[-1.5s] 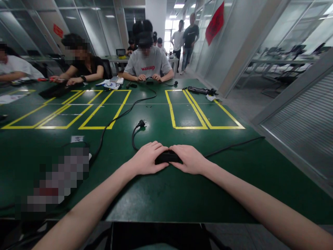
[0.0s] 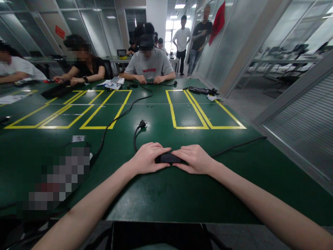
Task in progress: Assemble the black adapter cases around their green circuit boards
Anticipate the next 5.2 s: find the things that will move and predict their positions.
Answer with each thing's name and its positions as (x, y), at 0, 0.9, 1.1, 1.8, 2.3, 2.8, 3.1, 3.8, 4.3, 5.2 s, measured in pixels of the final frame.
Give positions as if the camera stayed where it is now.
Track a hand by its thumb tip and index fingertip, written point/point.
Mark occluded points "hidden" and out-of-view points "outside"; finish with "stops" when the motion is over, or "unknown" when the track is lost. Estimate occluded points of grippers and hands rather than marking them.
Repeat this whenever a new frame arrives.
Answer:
green circuit board with power cords: hidden hidden hidden hidden (217, 125) (222, 124) (230, 122) (198, 132) (167, 169) (168, 156)
black adapter case bottom half: (169, 161) (187, 132) (220, 116) (218, 126) (217, 128) (219, 127) (219, 128) (192, 135) (166, 184) (168, 170)
black adapter case top half: (169, 157) (187, 128) (223, 113) (220, 122) (223, 123) (226, 124) hidden hidden hidden (168, 144)
left hand: (169, 163)/(171, 153) (165, 158)/(169, 140) (165, 160)/(166, 150) (163, 157)/(165, 151) (162, 157)/(164, 151) (162, 157)/(165, 151) (162, 157)/(164, 151) (163, 156)/(165, 151) (174, 183)/(164, 166) (167, 164)/(171, 148)
right hand: (174, 163)/(172, 158) (190, 132)/(193, 133) (223, 114)/(228, 120) (214, 127)/(222, 118) (227, 120)/(230, 118) (215, 125)/(233, 112) (225, 120)/(235, 112) (195, 136)/(195, 129) (169, 177)/(160, 166) (170, 163)/(167, 150)

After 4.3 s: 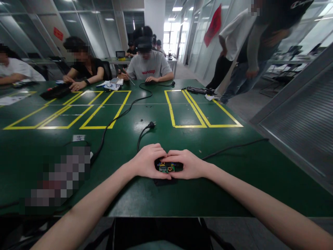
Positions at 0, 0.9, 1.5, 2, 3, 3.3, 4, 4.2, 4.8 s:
green circuit board with power cords: (166, 167) (167, 155) (166, 151) (166, 149) (164, 145) (164, 145) (165, 152) (166, 150) (166, 149)
black adapter case bottom half: (165, 181) (167, 167) (167, 162) (167, 159) (166, 155) (166, 155) (166, 155) (166, 155) (166, 152)
left hand: (173, 180)/(164, 164) (166, 162)/(169, 146) (157, 153)/(157, 152) (156, 151)/(158, 146) (155, 146)/(157, 142) (154, 145)/(154, 146) (156, 147)/(156, 150) stops
right hand: (168, 175)/(159, 164) (169, 161)/(165, 148) (171, 155)/(167, 149) (171, 155)/(165, 144) (171, 147)/(169, 139) (179, 143)/(183, 147) (176, 147)/(180, 151) (177, 145)/(181, 150) (177, 149)/(173, 148)

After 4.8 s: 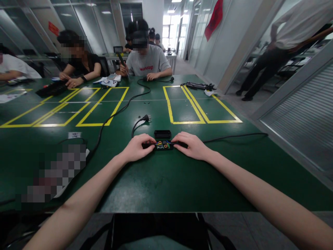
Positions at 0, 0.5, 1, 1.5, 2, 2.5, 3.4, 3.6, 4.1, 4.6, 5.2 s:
black adapter case top half: (162, 134) (162, 134) (162, 134) (162, 134) (161, 135) (163, 136) (163, 139) (163, 139) (163, 139) (165, 144) (165, 144)
left hand: (154, 146)/(155, 145) (153, 143)/(152, 145) (151, 145)/(153, 146) (153, 145)/(154, 143) (159, 151)/(158, 130) (157, 152)/(158, 131) (158, 151)/(160, 135) (158, 152)/(161, 135) (158, 152)/(161, 136) (158, 151)/(160, 143) (158, 152)/(159, 144)
right hand: (174, 145)/(171, 145) (173, 144)/(171, 145) (173, 144)/(170, 145) (174, 142)/(173, 144) (171, 142)/(165, 137) (175, 142)/(168, 139) (174, 144)/(167, 142) (174, 146)/(166, 142) (175, 146)/(168, 143) (175, 149)/(177, 152) (172, 152)/(167, 143)

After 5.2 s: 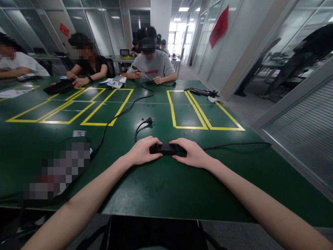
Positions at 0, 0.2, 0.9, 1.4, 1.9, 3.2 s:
left hand: (160, 155)/(161, 147) (160, 155)/(160, 147) (164, 156)/(163, 148) (166, 155)/(167, 148) stops

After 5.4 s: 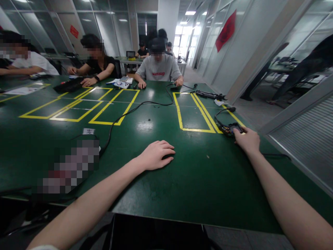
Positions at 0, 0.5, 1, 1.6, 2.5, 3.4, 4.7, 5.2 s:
green circuit board with power cords: (234, 130) (230, 130) (226, 130) (176, 164) (176, 155) (176, 156) (176, 149) (175, 147)
black adapter case bottom half: (229, 133) (224, 132) (219, 132) (174, 171) (177, 169) (176, 171) (178, 158) (176, 157)
black adapter case top half: (236, 128) hidden hidden hidden (173, 144) (174, 144) (175, 141) (174, 138)
left hand: (172, 158)/(175, 155) (173, 158)/(174, 156) (173, 159)/(174, 156) (179, 175)/(169, 162) (175, 170)/(173, 145) (175, 169)/(172, 143) (169, 150)/(169, 140) (165, 148)/(167, 146)

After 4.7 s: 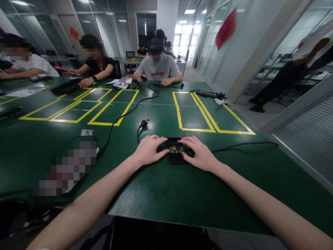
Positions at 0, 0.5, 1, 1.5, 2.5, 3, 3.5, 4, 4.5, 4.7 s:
green circuit board with power cords: (176, 149) (175, 147) (173, 148) (171, 148) (174, 157) (173, 152) (174, 151) (172, 148) stops
black adapter case bottom half: (177, 159) (175, 158) (176, 159) (176, 159) (176, 159) (174, 154) (174, 154) (173, 151) stops
left hand: (168, 151)/(168, 140) (165, 149)/(166, 146) (162, 146)/(165, 147) (159, 147)/(162, 147) (161, 156)/(163, 156) (161, 152)/(164, 152) (162, 152)/(167, 153) (161, 148)/(165, 149) (168, 154)/(165, 136) (169, 153)/(164, 135)
right hand: (182, 152)/(176, 143) (179, 153)/(173, 142) (185, 152)/(185, 146) (185, 154)/(187, 150) (188, 157)/(191, 160) (186, 153)/(184, 153) (186, 151)/(182, 152) (184, 150)/(182, 152) (179, 143)/(176, 134) (180, 140)/(175, 135)

